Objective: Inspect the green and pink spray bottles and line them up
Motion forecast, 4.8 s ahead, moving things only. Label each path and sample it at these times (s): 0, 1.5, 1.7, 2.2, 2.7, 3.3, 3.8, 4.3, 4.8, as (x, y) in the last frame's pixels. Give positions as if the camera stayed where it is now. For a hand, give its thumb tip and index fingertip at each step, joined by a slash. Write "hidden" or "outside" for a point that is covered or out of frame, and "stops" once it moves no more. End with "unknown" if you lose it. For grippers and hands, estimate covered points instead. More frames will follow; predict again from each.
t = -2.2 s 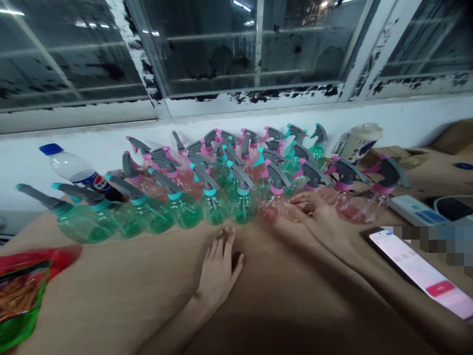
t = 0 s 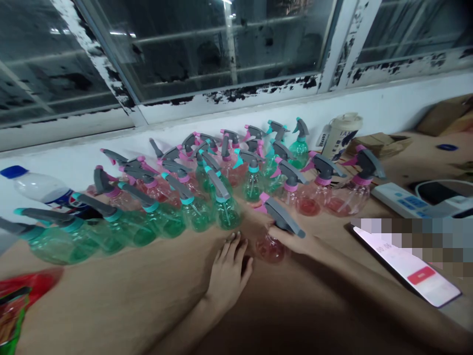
right hand: (271, 227)/(259, 214) (264, 230)/(255, 221) (264, 228)/(253, 218) (264, 224)/(262, 225) (268, 227)/(262, 223) (265, 227)/(261, 220) (264, 227)/(267, 231) (265, 230)/(261, 221) (264, 226)/(259, 223)

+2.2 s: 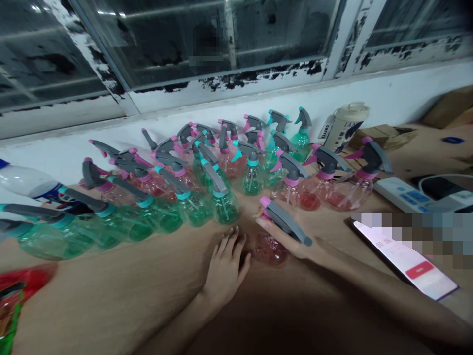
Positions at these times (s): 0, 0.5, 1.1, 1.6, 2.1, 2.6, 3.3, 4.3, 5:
right hand: (263, 222)/(260, 222) (267, 224)/(260, 220) (264, 224)/(259, 217) (263, 224)/(265, 228) (264, 227)/(259, 217) (262, 223)/(257, 220) (263, 225)/(257, 211) (261, 222)/(266, 227) (265, 254)/(266, 200)

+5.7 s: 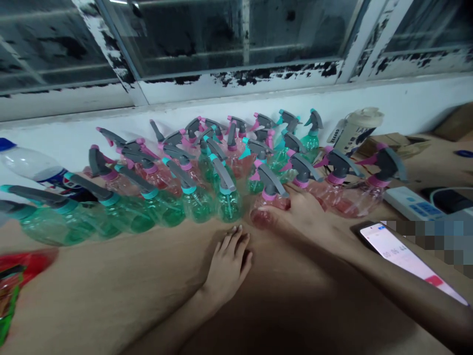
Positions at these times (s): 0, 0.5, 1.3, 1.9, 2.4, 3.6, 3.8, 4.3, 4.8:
pink spray bottle: (266, 205) (262, 198) (262, 194) stops
pink spray bottle: (296, 188) (296, 188) (296, 188) (320, 232) (314, 229) (316, 240) (316, 242) (324, 255) (316, 250)
right hand: (264, 207)/(272, 193) (262, 200)/(272, 184) (294, 194)/(303, 187) (316, 238)/(327, 202) (306, 208)/(295, 201) unknown

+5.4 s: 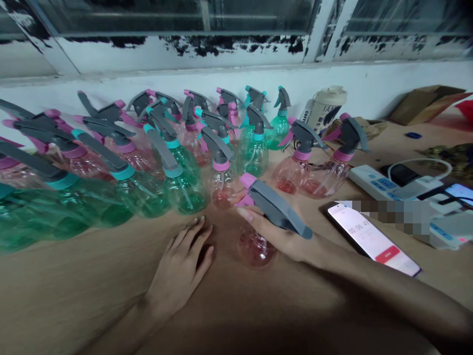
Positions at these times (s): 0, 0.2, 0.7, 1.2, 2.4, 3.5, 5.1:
right hand: (243, 216)/(240, 209) (243, 211)/(252, 210) (243, 216)/(241, 210) unknown

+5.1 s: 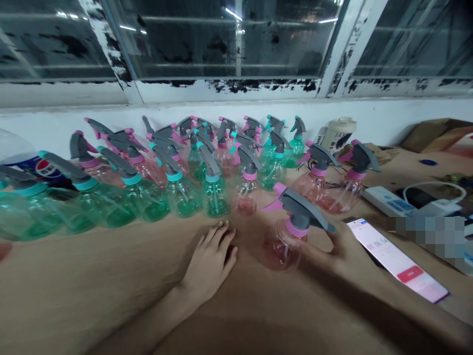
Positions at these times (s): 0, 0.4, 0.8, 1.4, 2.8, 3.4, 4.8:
pink spray bottle: (290, 237) (288, 201) (280, 188) stops
pink spray bottle: (311, 182) (311, 182) (311, 182) (311, 182) hidden (265, 261) (279, 254)
left hand: (233, 248)/(236, 233) (233, 247)/(236, 232) (233, 247)/(235, 231) (233, 247)/(235, 231) (238, 247)/(236, 229) (250, 269)/(241, 225) (231, 249)/(229, 231)
right hand: (292, 242)/(293, 224) (290, 198)/(294, 186) (280, 184)/(285, 179) (285, 184)/(289, 172) unknown

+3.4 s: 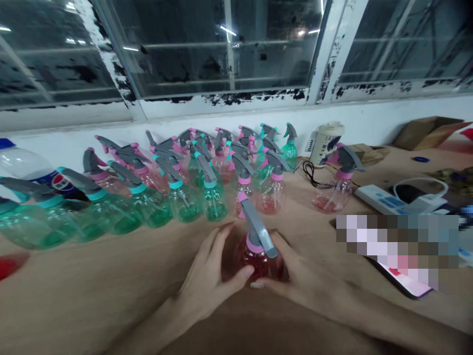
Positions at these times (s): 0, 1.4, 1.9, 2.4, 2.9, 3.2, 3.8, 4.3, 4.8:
pink spray bottle: (256, 254) (260, 243) (262, 245) (260, 244) (262, 249) (260, 246) stops
left hand: (246, 266)/(236, 226) (230, 250)/(228, 233) (229, 252)/(229, 238) (229, 252)/(229, 239) (228, 253)/(230, 241) (229, 254)/(231, 243) (229, 254)/(232, 244) (230, 254)/(233, 237) (230, 254)/(232, 236)
right hand: (257, 285)/(256, 247) (246, 231)/(254, 232) (249, 238)/(255, 235) (248, 241)/(244, 228) (247, 248)/(252, 247) (246, 254)/(240, 230) (246, 243)/(243, 234) (249, 242)/(256, 246) (248, 247)/(240, 220)

